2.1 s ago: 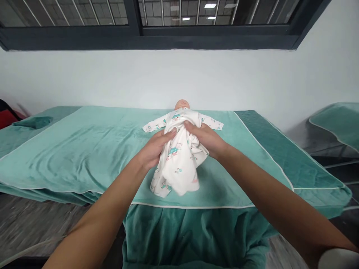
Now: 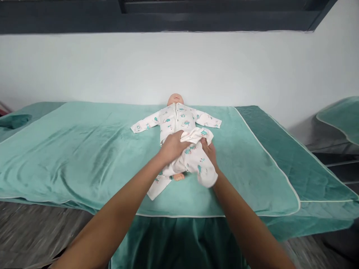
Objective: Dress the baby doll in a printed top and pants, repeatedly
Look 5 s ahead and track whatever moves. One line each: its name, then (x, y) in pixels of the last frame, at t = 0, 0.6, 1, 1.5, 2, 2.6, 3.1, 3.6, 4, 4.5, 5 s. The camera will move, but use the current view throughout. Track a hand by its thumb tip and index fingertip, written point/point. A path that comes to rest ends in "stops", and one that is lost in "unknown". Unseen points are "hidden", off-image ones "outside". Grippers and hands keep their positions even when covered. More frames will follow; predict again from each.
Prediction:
white printed baby pants: (188, 158) (190, 152) (191, 147) (179, 149) (176, 154) (173, 153) (174, 156) (174, 156) (181, 155) (182, 153) (178, 160)
left hand: (192, 140)/(188, 140) (180, 139)/(187, 133) (181, 138)/(184, 131) (178, 133)/(177, 134) (176, 135)/(174, 136) (176, 129)/(171, 133) (172, 132)/(171, 138) (170, 123)/(172, 130) (179, 140)/(181, 141) (176, 145)/(179, 139) (178, 143)/(178, 140)
right hand: (201, 136)/(195, 137) (209, 135)/(201, 134) (205, 126)/(203, 123) (189, 136)/(192, 128) (186, 130)/(187, 133) (172, 153)/(177, 150) (181, 141)/(179, 136) (178, 149)/(177, 147) (180, 133)/(176, 134) (181, 129)/(177, 130) (177, 142)/(177, 143)

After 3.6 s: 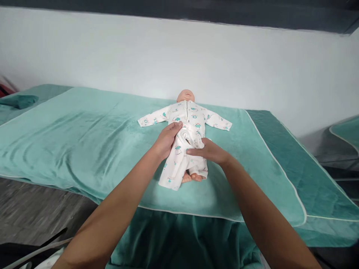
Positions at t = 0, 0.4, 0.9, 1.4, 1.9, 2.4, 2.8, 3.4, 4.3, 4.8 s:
white printed baby pants: (183, 155) (191, 156) (192, 154) (187, 160) (201, 177) (193, 185) (189, 184) (190, 182) (177, 161) (178, 152)
left hand: (183, 121)/(183, 129) (191, 140)/(192, 141) (188, 145)/(190, 139) (191, 144)/(189, 140) (192, 178)/(188, 179) (176, 181)/(177, 178) (173, 176)/(176, 176) (181, 185)/(179, 166) (166, 144)/(169, 141) (164, 132)/(166, 128)
right hand: (188, 150)/(186, 147) (193, 133)/(187, 133) (194, 129)/(188, 129) (187, 142)/(187, 142) (191, 154)/(190, 157) (188, 157)/(187, 160) (190, 157)/(187, 160) (192, 158)/(185, 158) (184, 158)/(184, 155) (184, 138)/(183, 139)

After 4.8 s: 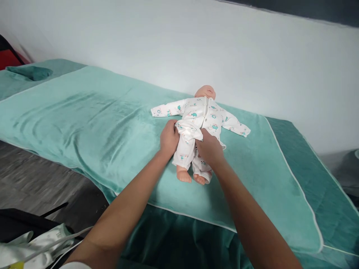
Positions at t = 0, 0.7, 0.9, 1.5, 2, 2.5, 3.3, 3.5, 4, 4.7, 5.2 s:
white printed baby pants: (189, 151) (194, 158) (194, 158) (194, 158) (194, 159) (199, 156) (198, 153) stops
left hand: (178, 127)/(180, 124) (191, 132)/(189, 125) (196, 132)/(196, 125) (156, 115)/(154, 118) (170, 127)/(172, 126) (200, 141)/(194, 139) (187, 119)/(183, 124) (182, 129)/(184, 127) (186, 125)/(183, 125) (188, 119)/(183, 119) (187, 120)/(185, 115)
right hand: (199, 137)/(197, 139) (204, 138)/(210, 134) (204, 134)/(205, 135) (245, 146)/(249, 151) (212, 148)/(214, 148) (218, 127)/(219, 130) (213, 135)/(219, 134) (215, 132)/(220, 129) (215, 133)/(217, 126) (213, 129)/(213, 126) (221, 128)/(220, 129)

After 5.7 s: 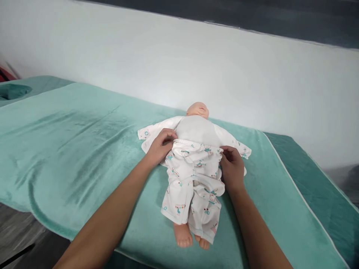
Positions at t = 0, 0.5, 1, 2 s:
white printed baby pants: (194, 185) (192, 187) (191, 178) (189, 175)
left hand: (176, 142)/(176, 140) (181, 141)/(176, 142) (183, 126)/(182, 125) (186, 117)/(183, 121)
right hand: (218, 151)/(220, 148) (216, 148)/(216, 150) (212, 133)/(212, 137) (209, 124)/(210, 130)

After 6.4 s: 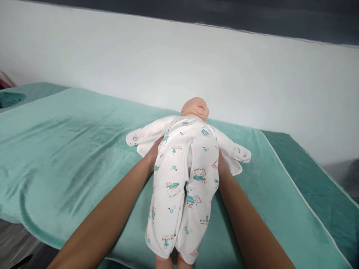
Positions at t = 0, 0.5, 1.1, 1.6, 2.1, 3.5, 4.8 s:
white printed baby pants: hidden (183, 184) (184, 177) (185, 176) (184, 176) (189, 172) (184, 170)

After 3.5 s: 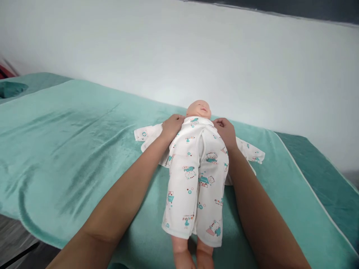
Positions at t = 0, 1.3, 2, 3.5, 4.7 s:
white printed baby pants: (197, 176) (195, 176) (194, 191) (195, 196) (193, 179)
baby doll: (198, 159) (198, 159) (198, 159) (198, 159) (194, 166)
left hand: (184, 118)/(185, 121) (162, 224)/(166, 224) (157, 266)/(163, 261) outside (176, 154)/(180, 149)
right hand: (211, 122)/(214, 124) (179, 230)/(185, 235) (222, 258)/(218, 249) (234, 226)/(229, 221) (204, 180)/(200, 168)

